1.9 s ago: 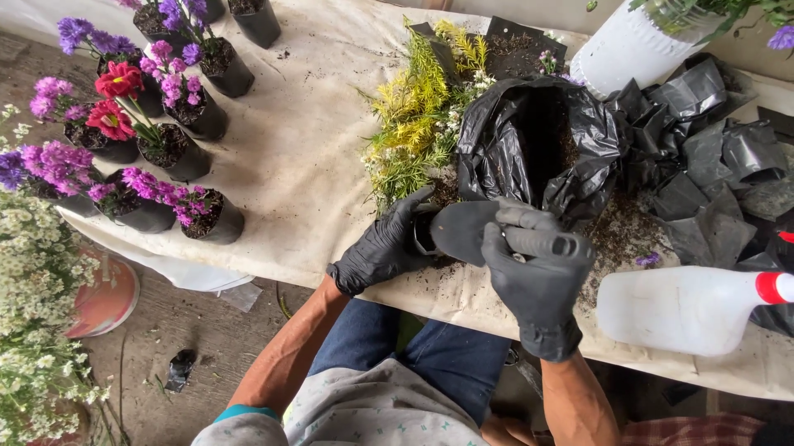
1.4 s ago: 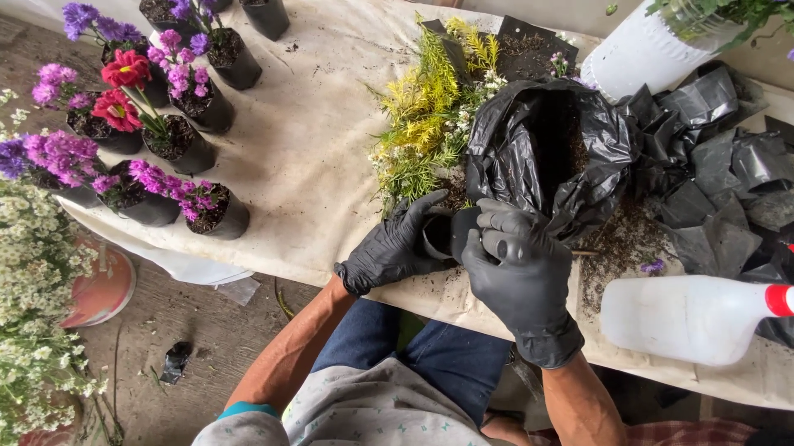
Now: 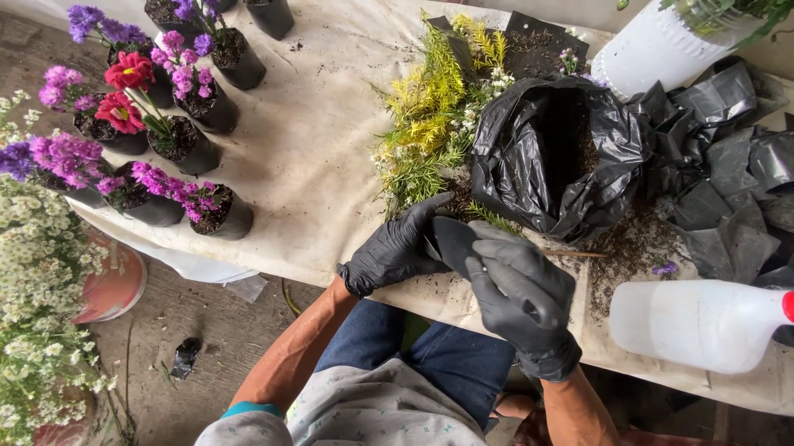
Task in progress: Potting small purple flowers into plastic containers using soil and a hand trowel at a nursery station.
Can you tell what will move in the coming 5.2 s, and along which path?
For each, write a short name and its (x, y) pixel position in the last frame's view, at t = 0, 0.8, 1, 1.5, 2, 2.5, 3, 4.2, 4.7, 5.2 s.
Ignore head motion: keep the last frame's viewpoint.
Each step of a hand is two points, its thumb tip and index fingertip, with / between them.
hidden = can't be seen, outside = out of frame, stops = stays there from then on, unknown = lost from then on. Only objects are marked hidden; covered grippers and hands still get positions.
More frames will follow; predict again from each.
metal hand trowel with grey handle: (486, 265) (491, 255) (498, 258) (493, 260) (519, 267) (514, 252) (599, 238) (614, 160) (642, 179) (604, 252)
left hand: (454, 264)/(451, 191) (456, 265)/(455, 188) (452, 261)/(454, 187) (452, 267)/(455, 189) (445, 220)/(449, 213) (443, 255)/(441, 240) (437, 260)/(443, 255) (460, 249)/(429, 193) (460, 250)/(428, 192) (457, 256)/(427, 198)
right hand: (468, 252)/(474, 261) (480, 247)/(488, 251) (485, 243)/(489, 255) (474, 250)/(483, 264) (504, 247)/(505, 265) (494, 238)/(499, 245) (592, 222)/(604, 211) (599, 167)/(613, 160) (647, 180)/(663, 179) (621, 253)/(623, 243)

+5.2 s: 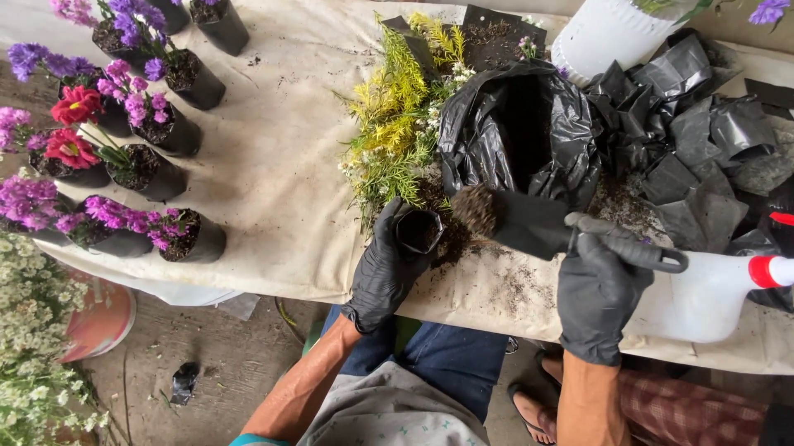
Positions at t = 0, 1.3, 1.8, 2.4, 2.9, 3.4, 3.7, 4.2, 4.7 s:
metal hand trowel with grey handle: (571, 238) (504, 248) (508, 253) (489, 253) (495, 243) (509, 229) (503, 224) (480, 230) (519, 237)
left hand: (433, 255)/(396, 202) (433, 250)/(399, 191) (433, 253)/(416, 216) (433, 251)/(412, 220) (434, 247)/(410, 220) (430, 252)/(415, 236) (425, 252)/(412, 233) (421, 252)/(415, 243) (423, 252)/(417, 242)
right hand: (588, 237)/(588, 227) (500, 241)/(506, 236) (498, 246)/(506, 242) (481, 245)/(486, 252) (492, 233)/(491, 248) (492, 212)/(497, 223) (506, 205)/(520, 221) (470, 217)/(476, 223) (512, 213)/(517, 238)

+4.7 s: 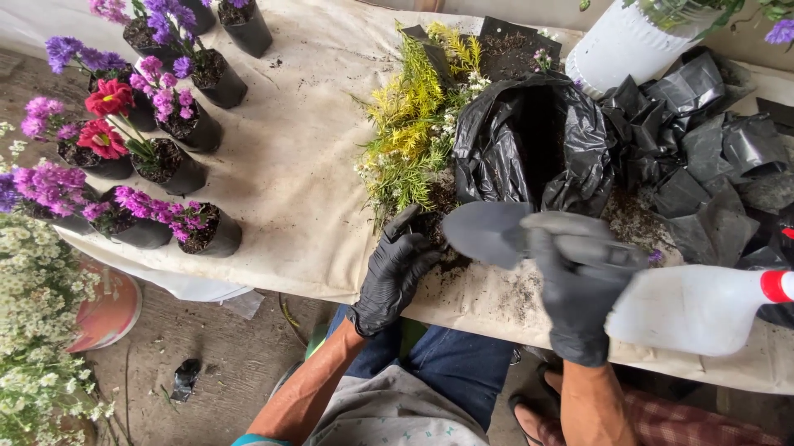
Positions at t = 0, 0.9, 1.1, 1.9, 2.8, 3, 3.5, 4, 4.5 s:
metal hand trowel with grey handle: (533, 242) (587, 194) (588, 198) (633, 211) (530, 246) (526, 246) (518, 249) (520, 253) (521, 257)
left hand: (437, 254)/(431, 244) (450, 254)/(438, 225) (450, 255)/(435, 224) (443, 260)/(421, 210) (455, 256)/(427, 202) (454, 256)/(423, 202) (446, 258)/(417, 201) stops
right hand: (528, 219)/(532, 243) (574, 187)/(574, 184) (587, 190)/(595, 183) (647, 207)/(656, 208) (525, 228)/(532, 223) (518, 233)/(522, 235) (513, 235)/(519, 236) (502, 241)/(502, 243) (512, 250)/(518, 245)

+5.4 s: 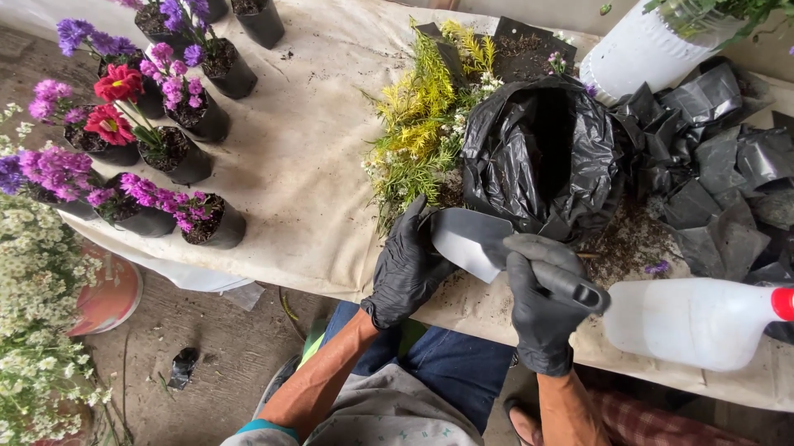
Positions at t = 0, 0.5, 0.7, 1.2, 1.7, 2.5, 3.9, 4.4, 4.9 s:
metal hand trowel with grey handle: (511, 256) (518, 259) (512, 260) (506, 256) (521, 261) (548, 254) (521, 252) (525, 250) (518, 247)
right hand: (506, 247)/(513, 244) (518, 244)/(527, 245) (512, 250)/(516, 247) (506, 245)/(506, 246) (517, 247)/(523, 246) (551, 239)/(556, 242) (526, 236)/(532, 237) (531, 237)/(536, 237) (514, 233)/(519, 230)

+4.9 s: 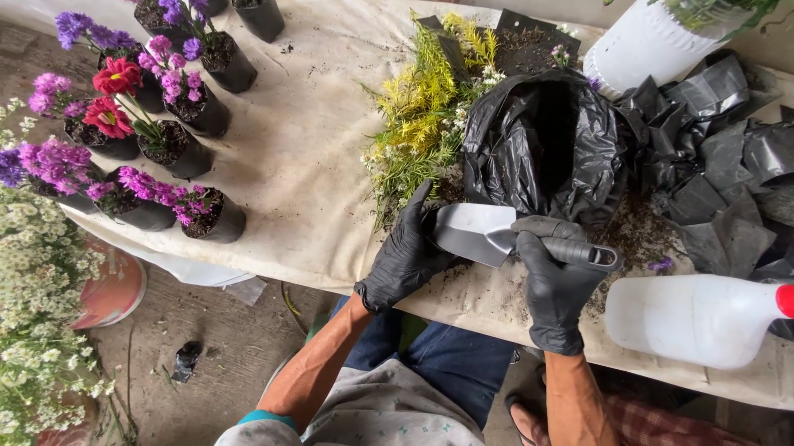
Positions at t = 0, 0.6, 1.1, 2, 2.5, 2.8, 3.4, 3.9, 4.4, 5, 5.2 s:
metal hand trowel with grey handle: (517, 240) (542, 245) (519, 242) (515, 238) (531, 240) (519, 233) (532, 240) (557, 255) (542, 265) (516, 273) (533, 265)
left hand: (454, 260)/(422, 179) (442, 257)/(418, 173) (461, 255)/(429, 180) (448, 249)/(429, 183) (450, 253)/(424, 175) (446, 253)/(430, 175) (445, 256)/(435, 177) (456, 251)/(432, 171) (471, 246)/(447, 179) (457, 247)/(438, 177) (458, 250)/(431, 180)
right hand: (513, 226)/(518, 224) (550, 232)/(554, 230) (516, 230)/(523, 231) (514, 226)/(518, 225) (533, 226)/(537, 225) (518, 222)/(526, 219) (537, 227)/(543, 223) (552, 242)/(558, 240) (539, 246)/(543, 261) (506, 260)/(510, 263) (536, 252)/(541, 253)

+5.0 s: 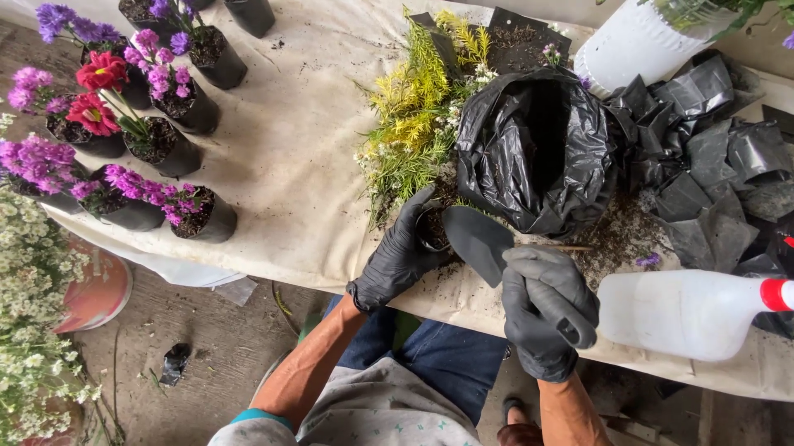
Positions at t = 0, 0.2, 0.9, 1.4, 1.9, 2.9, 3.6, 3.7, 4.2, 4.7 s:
metal hand trowel with grey handle: (512, 270) (529, 262) (524, 270) (634, 211) (594, 201) (593, 253) (546, 248) (543, 249) (549, 255) (545, 264)
right hand: (503, 257)/(507, 260) (531, 249)/(537, 250) (523, 253)/(537, 257) (628, 192)/(635, 196) (588, 188)/(598, 189) (616, 237)/(609, 239) (546, 225)/(556, 225) (540, 227)/(548, 230) (563, 243)/(567, 242) (559, 256)/(567, 255)

